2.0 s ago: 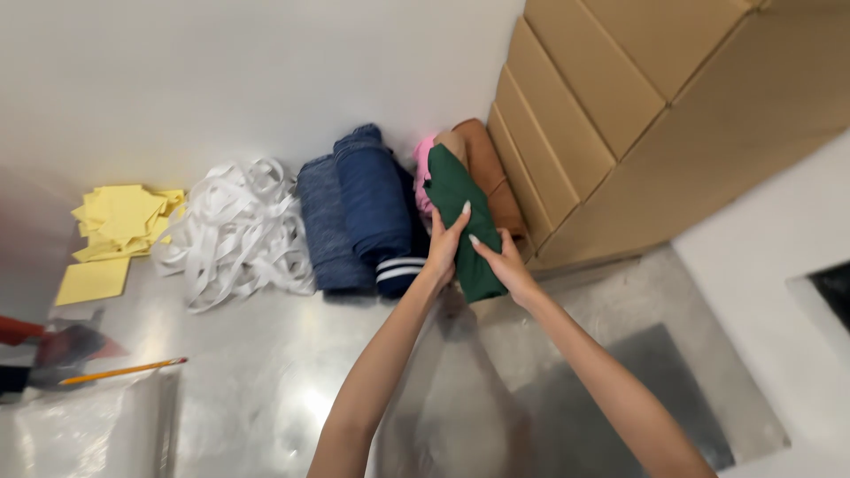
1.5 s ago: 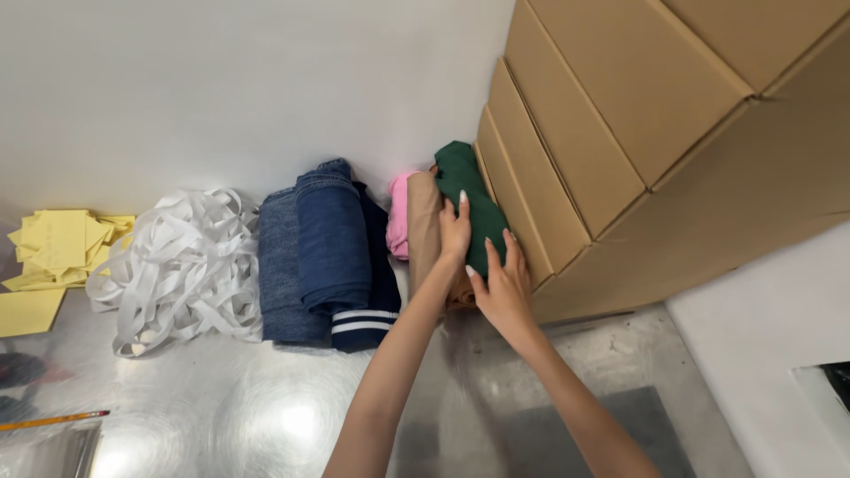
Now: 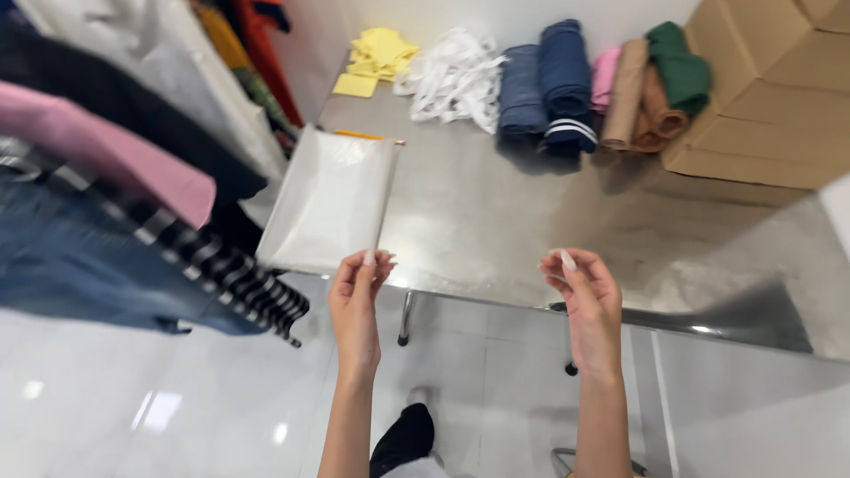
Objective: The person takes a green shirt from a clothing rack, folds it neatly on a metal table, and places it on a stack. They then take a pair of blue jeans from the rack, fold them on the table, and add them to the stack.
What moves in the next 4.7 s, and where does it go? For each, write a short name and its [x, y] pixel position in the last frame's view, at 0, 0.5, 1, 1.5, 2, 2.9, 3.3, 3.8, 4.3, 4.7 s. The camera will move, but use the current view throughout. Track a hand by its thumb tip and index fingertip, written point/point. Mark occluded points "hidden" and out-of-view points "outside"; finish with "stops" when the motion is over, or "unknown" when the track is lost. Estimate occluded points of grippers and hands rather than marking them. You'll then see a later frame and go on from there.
light blue jeans: [93, 266] [93, 266] [93, 266] [93, 266] [68, 252] [74, 244] [85, 238] [55, 248] [44, 254] [39, 240]
left hand: [370, 254]/[381, 252] [226, 354]/[263, 330] [41, 345]/[45, 370] outside outside outside outside outside outside outside
right hand: [568, 260]/[559, 253] [364, 312]/[384, 346] [145, 308]/[154, 327] outside outside [21, 216]/[16, 198] outside/[4, 191] [3, 203]/[7, 202] [12, 218]/[9, 211] [4, 212]/[9, 211]

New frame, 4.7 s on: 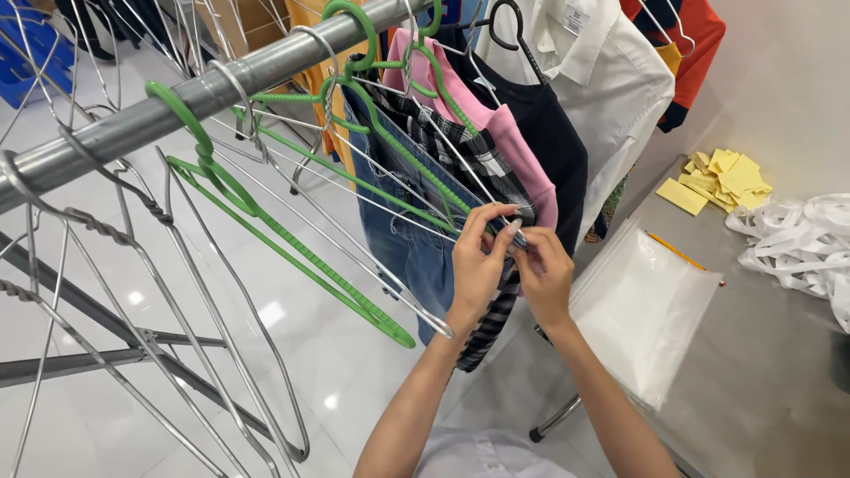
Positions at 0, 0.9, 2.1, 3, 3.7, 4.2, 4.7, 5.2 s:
light blue jeans: [414, 219] [411, 236] [474, 411] [474, 411] [474, 411] [468, 404] [491, 415] outside
left hand: [510, 218]/[512, 206] [524, 244]/[519, 219] [486, 376]/[485, 380] [474, 418]/[474, 428] [442, 434]/[440, 437] [434, 450]/[415, 449] [467, 452]/[460, 446] outside
right hand: [511, 239]/[515, 239] [513, 276]/[536, 235] [540, 376]/[536, 373] outside [518, 466]/[518, 462] [502, 464]/[503, 462] outside/[517, 472] outside

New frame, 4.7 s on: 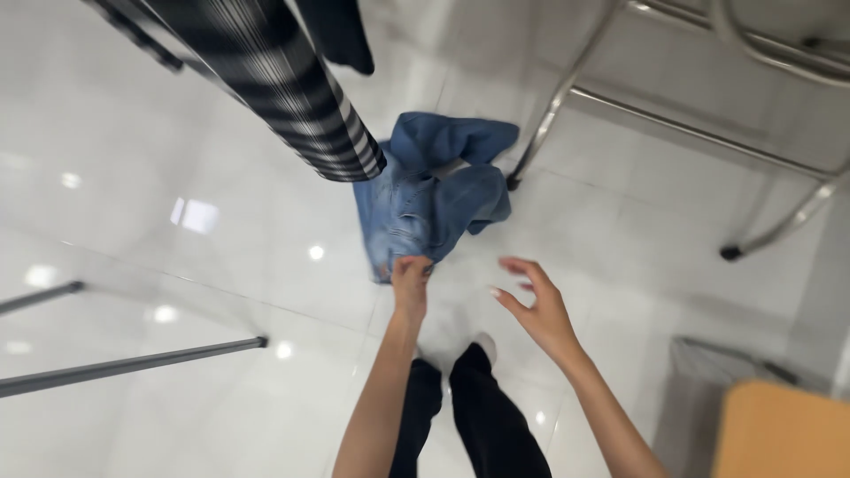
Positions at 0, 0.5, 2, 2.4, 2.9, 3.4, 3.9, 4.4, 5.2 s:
light blue jeans: [428, 199] hidden hidden hidden hidden hidden hidden outside outside
left hand: [428, 258]/[416, 256] outside unknown
right hand: [492, 291]/[502, 258] [755, 465]/[810, 436] unknown

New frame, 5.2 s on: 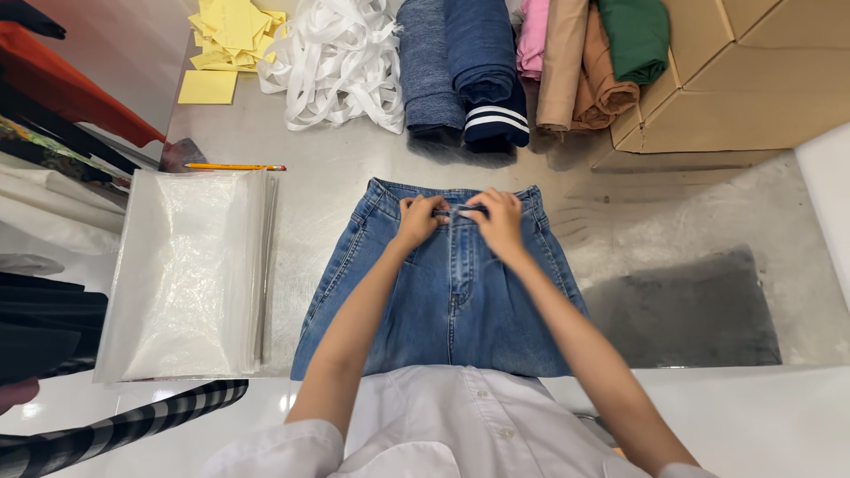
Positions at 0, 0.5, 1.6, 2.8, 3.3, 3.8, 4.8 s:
light blue jeans: [454, 285] [458, 290] [443, 375] outside outside outside [428, 345]
left hand: [451, 220]/[448, 212] [426, 220]/[412, 201] [353, 318]/[353, 300] outside outside outside [425, 288]/[419, 279]
right hand: [465, 213]/[467, 207] [461, 240]/[463, 216] [538, 327]/[588, 319] outside outside outside [458, 291]/[474, 277]

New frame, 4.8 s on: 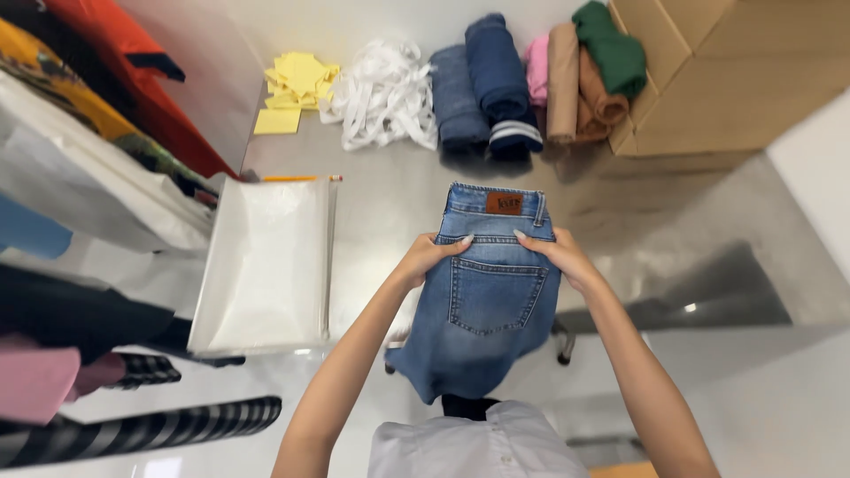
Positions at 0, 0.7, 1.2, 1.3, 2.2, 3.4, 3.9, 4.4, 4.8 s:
light blue jeans: [481, 292] [473, 228] [468, 226] [468, 226] [472, 244] [464, 256] [466, 247] [467, 252] [467, 254]
left hand: [476, 241]/[467, 242] [450, 158]/[445, 147] [442, 163]/[436, 148] [442, 162]/[442, 144] [456, 195]/[445, 172] [451, 226]/[450, 190] [454, 211]/[446, 185] [447, 209]/[448, 179] [447, 183]/[449, 175]
right hand: [505, 237]/[514, 233] [484, 162]/[488, 155] [480, 169]/[482, 159] [484, 171]/[486, 156] [514, 185]/[494, 182] [483, 206]/[476, 184] [483, 212]/[479, 180] [486, 199]/[474, 171] [494, 191]/[481, 176]

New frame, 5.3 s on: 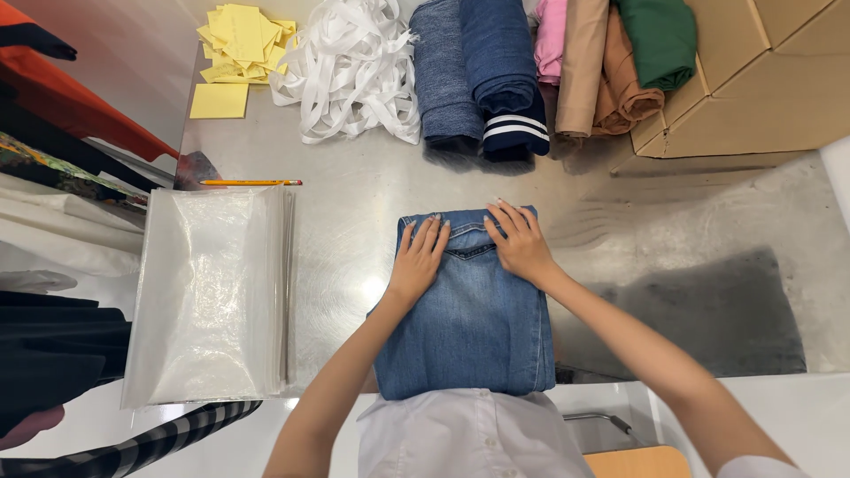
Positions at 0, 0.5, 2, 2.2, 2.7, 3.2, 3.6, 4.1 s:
left hand: [436, 244]/[449, 223] [443, 241]/[441, 237] [462, 267]/[448, 240] [521, 318]/[505, 318] [531, 336]/[529, 336] [512, 336]/[510, 335] [531, 372]/[500, 323] [536, 381]/[501, 329]
right hand: [500, 232]/[483, 220] [492, 242]/[481, 205] [492, 252]/[485, 206] [493, 246]/[486, 201] [493, 238]/[486, 199] [493, 242]/[485, 203] [492, 234]/[481, 200] [495, 245]/[481, 221]

